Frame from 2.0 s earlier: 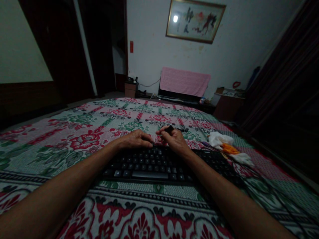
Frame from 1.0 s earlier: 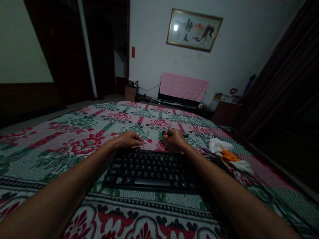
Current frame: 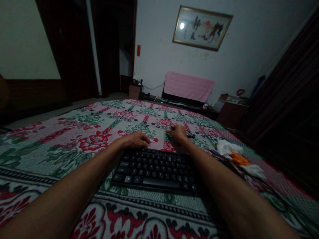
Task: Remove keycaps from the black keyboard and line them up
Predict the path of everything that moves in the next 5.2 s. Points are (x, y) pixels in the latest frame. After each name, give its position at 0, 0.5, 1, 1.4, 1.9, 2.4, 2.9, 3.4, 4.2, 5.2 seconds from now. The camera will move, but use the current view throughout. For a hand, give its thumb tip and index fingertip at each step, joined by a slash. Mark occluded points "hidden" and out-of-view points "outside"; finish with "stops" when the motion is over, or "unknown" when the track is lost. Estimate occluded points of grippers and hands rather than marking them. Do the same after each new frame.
black-handled keycap prying tool: (173, 127) (185, 133) (171, 137) (171, 137) (166, 142) (165, 142) (162, 142) (159, 139) (159, 139) (162, 143)
left hand: (147, 146)/(150, 145) (145, 146)/(142, 148) (140, 149)/(142, 147) stops
right hand: (169, 130)/(172, 132) (179, 135)/(177, 134) (165, 139)/(165, 135) (165, 138)/(165, 137) (159, 145)/(158, 142) (160, 146)/(158, 143) (158, 147)/(156, 143) stops

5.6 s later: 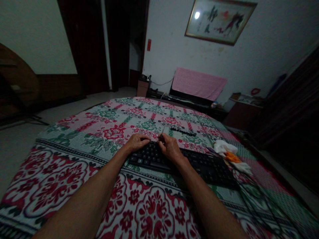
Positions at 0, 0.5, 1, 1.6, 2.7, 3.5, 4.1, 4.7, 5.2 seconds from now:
black-handled keycap prying tool: (161, 137) (167, 134) (170, 133) (171, 134) (170, 133) (173, 126) (172, 127) (171, 127) (168, 130)
black keycap: hidden hidden hidden (161, 139) hidden hidden (170, 128) stops
left hand: (148, 141)/(150, 141) (148, 141)/(150, 141) (153, 142)/(154, 136) (160, 142)/(159, 140) (159, 140)/(161, 131) (148, 135)/(148, 138) (148, 136)/(148, 138) (150, 139)/(150, 140) (157, 139)/(158, 140)
right hand: (160, 141)/(158, 140) (162, 137)/(163, 136) (165, 134)/(167, 134) (165, 134)/(167, 134) (165, 135)/(168, 140) (170, 127)/(172, 129) unknown

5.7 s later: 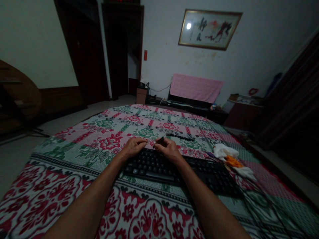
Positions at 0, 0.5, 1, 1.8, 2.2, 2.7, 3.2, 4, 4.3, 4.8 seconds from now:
black-handled keycap prying tool: (160, 141) (158, 142) (157, 143) (156, 143) (156, 144) (155, 145) (160, 140) (162, 140) (168, 138) (160, 139)
left hand: (146, 144)/(149, 144) (145, 147)/(146, 148) (145, 148)/(146, 150) (145, 148)/(146, 150) (145, 148)/(146, 150) (145, 148)/(146, 149) (145, 148)/(147, 149) (151, 148)/(152, 147) (149, 147)/(151, 146) (151, 146)/(154, 144)
right hand: (155, 145)/(155, 142) (154, 147)/(153, 145) (153, 147)/(152, 147) (153, 147)/(152, 146) (153, 147)/(152, 147) (152, 149)/(152, 149) (155, 143)/(156, 144) (156, 141)/(157, 143) (162, 139)/(163, 139) (155, 143)/(155, 147)

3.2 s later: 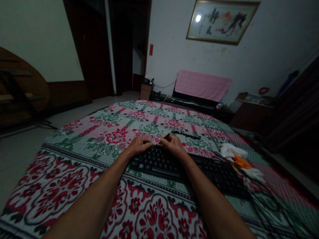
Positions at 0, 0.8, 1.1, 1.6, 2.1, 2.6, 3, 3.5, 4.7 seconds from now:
black-handled keycap prying tool: (167, 137) (169, 136) (175, 135) (166, 135) (169, 134) (175, 126) (175, 126) (173, 130) (179, 135)
black keycap: hidden (160, 142) hidden hidden hidden hidden hidden (170, 131) (170, 131)
left hand: (151, 144)/(152, 145) (157, 145)/(158, 143) (155, 143)/(157, 143) (157, 142)/(160, 141) (156, 142)/(157, 132) (151, 141)/(151, 137) (151, 141)/(151, 137) (151, 143)/(152, 144) (152, 143)/(152, 145)
right hand: (161, 139)/(162, 140) (162, 138)/(163, 139) (169, 136)/(169, 136) (161, 139)/(162, 143) (164, 138)/(165, 142) (172, 130)/(173, 130) (172, 129)/(175, 129) (174, 132)/(174, 137) (182, 137)/(182, 141)

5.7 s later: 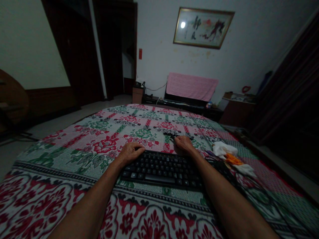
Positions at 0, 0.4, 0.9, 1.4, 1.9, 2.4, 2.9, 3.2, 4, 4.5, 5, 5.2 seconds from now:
black-handled keycap prying tool: (173, 137) (176, 136) (191, 138) (178, 135) (167, 132) (168, 131) (183, 140) (183, 147) (173, 148) (173, 148) (186, 146) (186, 146)
left hand: (144, 148)/(145, 151) (144, 149)/(144, 151) (147, 151)/(148, 151) (159, 141)/(160, 137) (165, 140)/(165, 140) (165, 140)/(165, 141) (164, 145)/(165, 144) (168, 157)/(165, 155) (165, 144)/(165, 146) (166, 144)/(166, 149) (141, 147)/(138, 148) (141, 147)/(138, 151)
right hand: (177, 139)/(176, 145) (180, 137)/(177, 142) (190, 141)/(186, 138) (179, 138)/(177, 136) (169, 134)/(163, 131) (172, 133)/(166, 129) (184, 141)/(181, 142) (183, 150)/(181, 147) (177, 154)/(171, 145) (173, 153)/(171, 147) (182, 147)/(182, 145) (182, 148)/(182, 146)

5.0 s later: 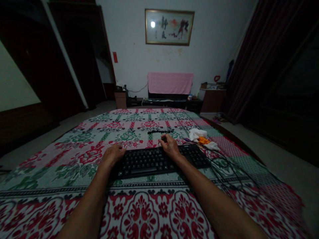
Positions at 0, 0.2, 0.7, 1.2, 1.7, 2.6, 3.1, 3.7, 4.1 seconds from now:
black-handled keycap prying tool: (164, 138) (164, 138) (166, 137) (142, 139) (140, 141) (137, 142) (136, 143) stops
left hand: (126, 148)/(124, 150) (126, 149)/(124, 153) (126, 148)/(127, 148) (127, 149)/(128, 149) (127, 149)/(131, 149) stops
right hand: (161, 140)/(161, 138) (161, 141)/(161, 139) (163, 139)/(163, 138) (137, 142)/(138, 140) (136, 145)/(137, 143) (134, 146)/(134, 143) (134, 147)/(133, 145) stops

